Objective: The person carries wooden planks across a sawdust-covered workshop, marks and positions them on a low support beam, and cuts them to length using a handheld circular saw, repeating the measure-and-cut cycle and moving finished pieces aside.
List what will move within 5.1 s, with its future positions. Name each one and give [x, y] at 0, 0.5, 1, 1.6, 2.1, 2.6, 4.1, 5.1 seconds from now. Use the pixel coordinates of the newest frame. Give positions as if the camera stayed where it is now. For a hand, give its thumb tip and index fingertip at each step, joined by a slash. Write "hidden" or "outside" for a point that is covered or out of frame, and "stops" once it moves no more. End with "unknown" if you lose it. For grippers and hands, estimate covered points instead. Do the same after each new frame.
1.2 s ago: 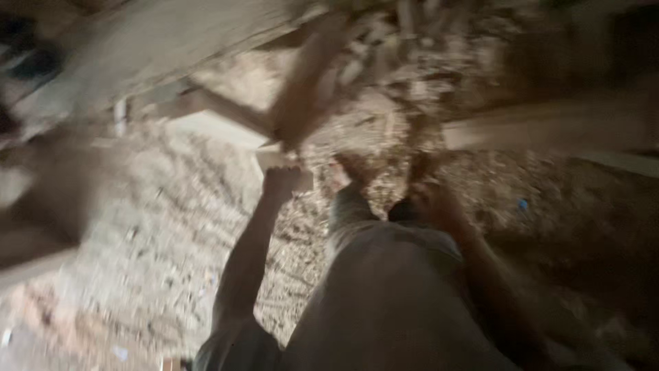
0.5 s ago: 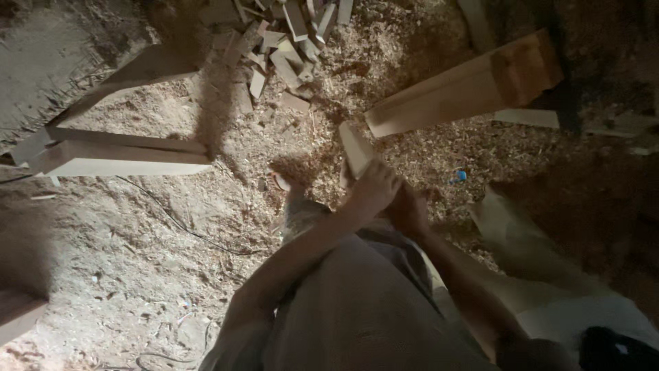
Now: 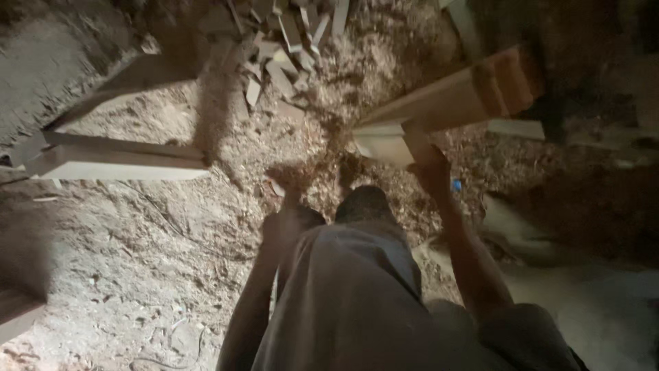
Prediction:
pale wooden plank: [389, 144] [399, 113] [411, 110] [411, 110] [411, 110] [411, 110] hidden hidden
pale wooden plank: [117, 167] [117, 167] [117, 167] [110, 163] [146, 209] [258, 168] [386, 115] [386, 115]
pale wooden plank: [115, 145] [115, 145] [115, 145] [115, 145] [115, 145] [115, 145] [115, 145] [153, 170]
left hand: [313, 219]/[299, 215] [287, 209]/[277, 195] [235, 221]/[222, 206] [181, 323]/[192, 316] [193, 300]/[206, 303] [231, 277]/[237, 273] [226, 278]/[230, 272] [191, 305]/[201, 300]
right hand: [398, 160]/[408, 138] [424, 123]/[456, 93] [316, 136]/[333, 108] [37, 185]/outside [88, 243]/[72, 229] [239, 204]/[247, 164] [214, 214]/[214, 197] [73, 213]/[30, 184]

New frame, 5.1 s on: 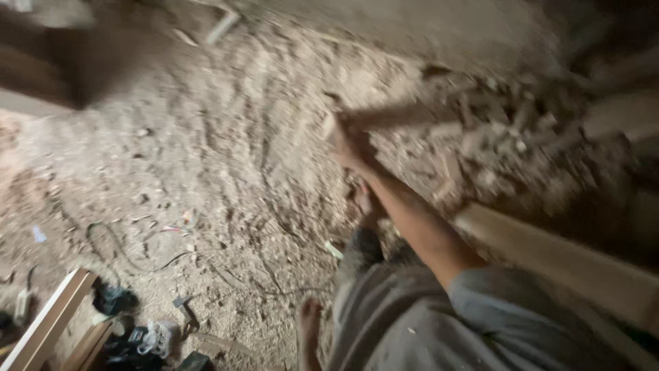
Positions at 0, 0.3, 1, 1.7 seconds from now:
pale wooden plank: [334, 124] [372, 170] [512, 273] [551, 272]
left hand: [320, 287]/[317, 282] [329, 281]/[322, 275] [404, 298]/[396, 288] [408, 305]/[399, 292]
right hand: [325, 139]/[328, 90] [396, 206]/[411, 179] [562, 311]/[591, 296] [633, 295]/outside

